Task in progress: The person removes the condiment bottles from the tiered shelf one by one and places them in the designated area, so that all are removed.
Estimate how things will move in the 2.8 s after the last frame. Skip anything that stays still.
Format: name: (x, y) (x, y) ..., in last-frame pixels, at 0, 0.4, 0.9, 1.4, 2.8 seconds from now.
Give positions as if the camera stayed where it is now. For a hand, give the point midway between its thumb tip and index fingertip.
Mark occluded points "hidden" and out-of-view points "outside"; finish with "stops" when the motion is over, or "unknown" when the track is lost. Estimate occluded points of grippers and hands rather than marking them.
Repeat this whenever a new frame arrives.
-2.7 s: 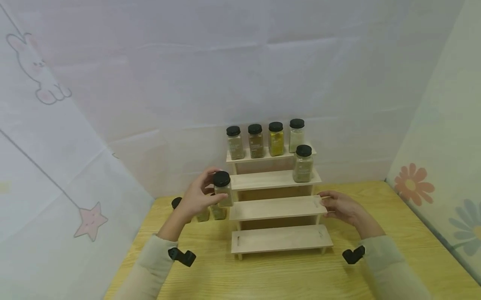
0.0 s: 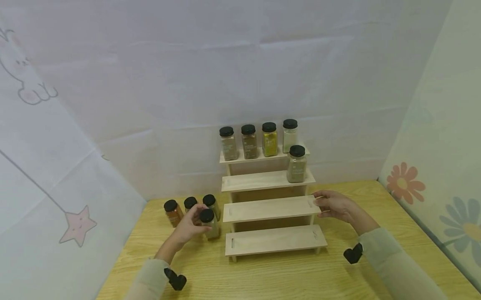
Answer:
left hand: (204, 218) (204, 220) (205, 218) (212, 194) (275, 161)

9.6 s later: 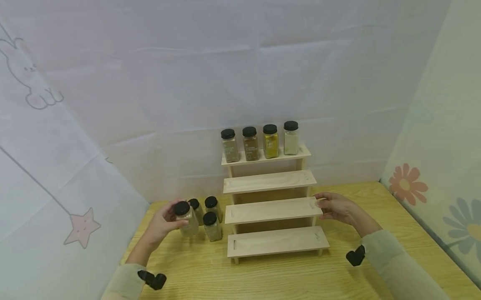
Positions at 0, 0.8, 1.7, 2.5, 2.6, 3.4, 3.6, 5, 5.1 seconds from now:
black-lidded jar of pale greenish spice: (186, 218) (189, 224) (190, 226) (191, 227) (191, 227) (191, 228) (194, 231) stops
left hand: (180, 212) (182, 217) (184, 220) (186, 221) (186, 221) (186, 217) (185, 209) (209, 149) (211, 146)

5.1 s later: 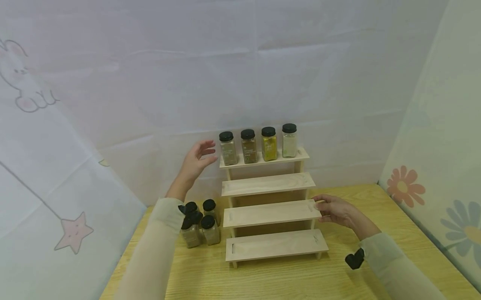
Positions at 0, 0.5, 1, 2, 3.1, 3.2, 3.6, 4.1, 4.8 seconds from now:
black-lidded jar of light tan spice: (228, 148) (228, 148) (228, 148) (228, 149) (213, 163) (211, 165) (205, 173) (195, 181) (184, 191)
left hand: (209, 149) (215, 142) (221, 140) (223, 140) (208, 156) (206, 158) (200, 166) (190, 174) (177, 185)

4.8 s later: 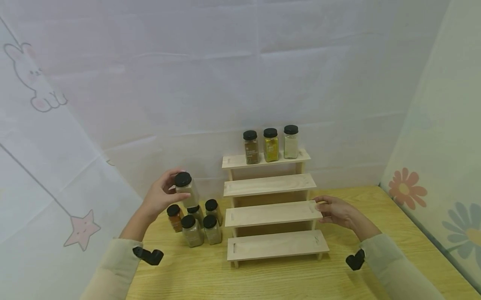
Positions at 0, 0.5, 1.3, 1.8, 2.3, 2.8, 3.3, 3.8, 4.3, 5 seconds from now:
black-lidded jar of light tan spice: (187, 190) (178, 196) (174, 207) (172, 214) (169, 219) (169, 222) (171, 229) (173, 231) stops
left hand: (181, 183) (173, 190) (164, 203) (161, 210) (160, 215) (162, 220) (163, 224) (165, 226) (166, 226) (168, 229)

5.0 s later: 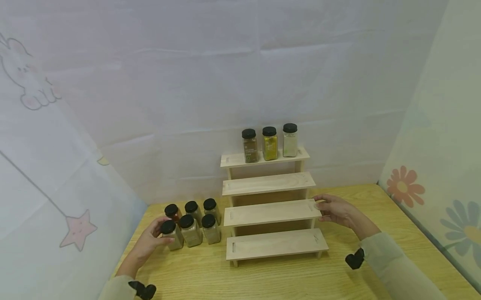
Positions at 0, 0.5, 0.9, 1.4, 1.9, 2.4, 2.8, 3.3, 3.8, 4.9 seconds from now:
left hand: (166, 229) (166, 228) (166, 217) (173, 192) (191, 175) (206, 164) (217, 155) (227, 147) (236, 143) (244, 139)

